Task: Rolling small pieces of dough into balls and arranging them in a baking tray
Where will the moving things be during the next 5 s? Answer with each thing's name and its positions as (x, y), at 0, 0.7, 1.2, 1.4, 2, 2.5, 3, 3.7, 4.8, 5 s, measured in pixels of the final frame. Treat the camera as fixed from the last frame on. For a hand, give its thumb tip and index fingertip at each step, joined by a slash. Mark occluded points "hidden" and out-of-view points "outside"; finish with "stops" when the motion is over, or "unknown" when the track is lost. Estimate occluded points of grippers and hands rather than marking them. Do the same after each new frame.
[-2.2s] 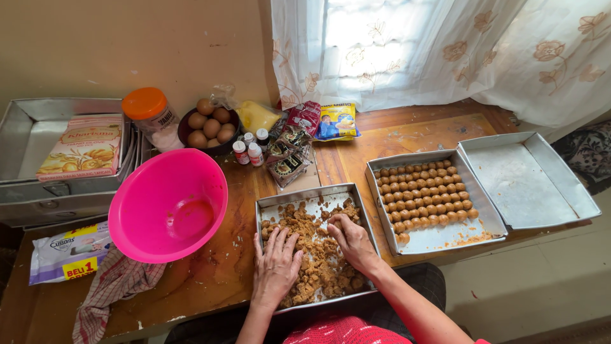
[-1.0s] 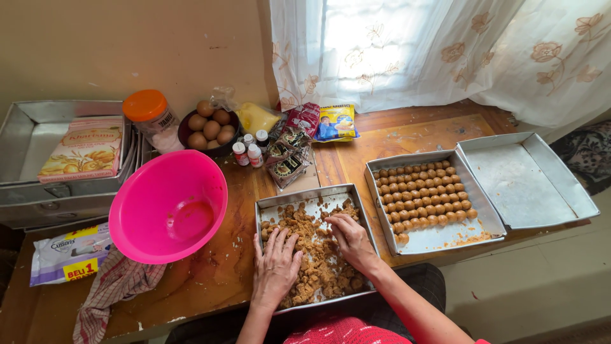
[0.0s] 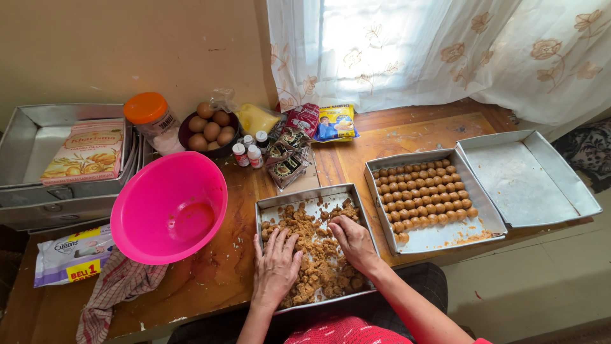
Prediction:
right hand: (332, 225)/(331, 227) (330, 230)/(331, 223) (330, 231)/(328, 222) (335, 232)/(327, 215) (333, 232)/(327, 223) (323, 239)/(326, 225) (330, 228)/(330, 221) (332, 224)/(333, 222) (324, 234)/(327, 223) (323, 236)/(326, 224)

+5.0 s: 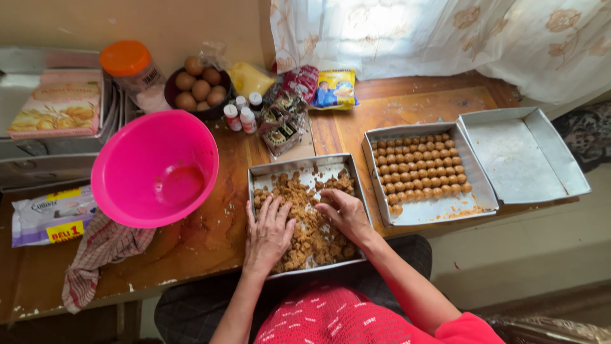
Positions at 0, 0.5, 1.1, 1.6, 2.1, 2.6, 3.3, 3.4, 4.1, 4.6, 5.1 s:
small brown dough ball: (322, 200) (325, 198) (392, 173) (414, 205) (407, 200) (406, 202) (415, 200) stops
left hand: (293, 220)/(290, 204) (292, 218)/(288, 203) (294, 218)/(289, 203) (297, 216)/(291, 203) (297, 215)/(291, 202) (298, 218)/(293, 203) (299, 220)/(293, 203) (298, 219)/(292, 203) (295, 196)/(289, 173) (292, 184)/(286, 170) (292, 183)/(284, 169)
right hand: (316, 206)/(320, 193) (319, 201)/(321, 188) (385, 177)/(393, 165) (415, 203)/(416, 197) (411, 207)/(417, 198) (395, 200)/(401, 193) (329, 218)/(314, 205) (331, 216)/(317, 210) (308, 181)/(304, 171) (306, 178)/(307, 192) (305, 184)/(307, 187)

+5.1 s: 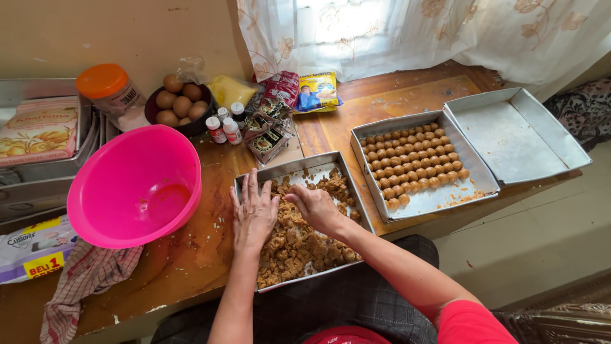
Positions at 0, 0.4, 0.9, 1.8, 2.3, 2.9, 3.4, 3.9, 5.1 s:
left hand: (277, 197)/(269, 184) (278, 196)/(269, 183) (279, 197)/(270, 183) (288, 202)/(285, 191) (285, 196)/(282, 193) (290, 200)/(285, 196) (281, 198)/(277, 190) stops
right hand: (289, 195)/(292, 198) (287, 195)/(289, 187) (288, 193)/(292, 197) (288, 201)/(290, 191) (297, 187)/(292, 186) (293, 198)/(290, 199) (294, 188)/(294, 191) (295, 188)/(292, 193) (296, 184)/(297, 199)

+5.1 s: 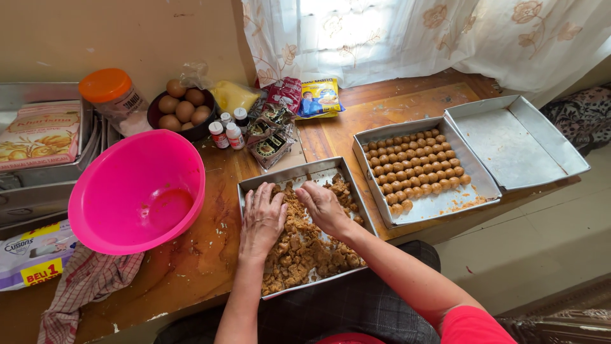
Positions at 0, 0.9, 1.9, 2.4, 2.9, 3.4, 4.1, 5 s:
small brown dough ball: (300, 192) (297, 195) (299, 193) (300, 191) (298, 194) (296, 197) hidden (306, 180)
right hand: (300, 188)/(301, 202) (297, 195)/(292, 196) (300, 193)/(309, 212) (300, 192)/(297, 191) (296, 193)/(300, 204) (294, 197)/(291, 196) (302, 189)/(299, 197) (302, 185)/(299, 176)

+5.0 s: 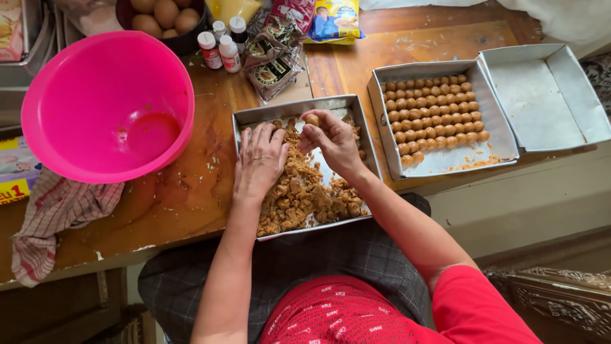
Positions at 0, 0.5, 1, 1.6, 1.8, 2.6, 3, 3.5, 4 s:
small brown dough ball: (312, 120) (307, 126) (305, 127) (310, 130) (306, 130) (310, 128) (306, 132) (305, 131) hidden
right hand: (308, 126)/(304, 114) (308, 125)/(303, 118) (302, 129)/(297, 118) (295, 134)/(298, 116) (304, 129)/(298, 124) (306, 129)/(303, 125) (301, 132)/(300, 139) (303, 133)/(297, 128) (310, 127)/(301, 133)

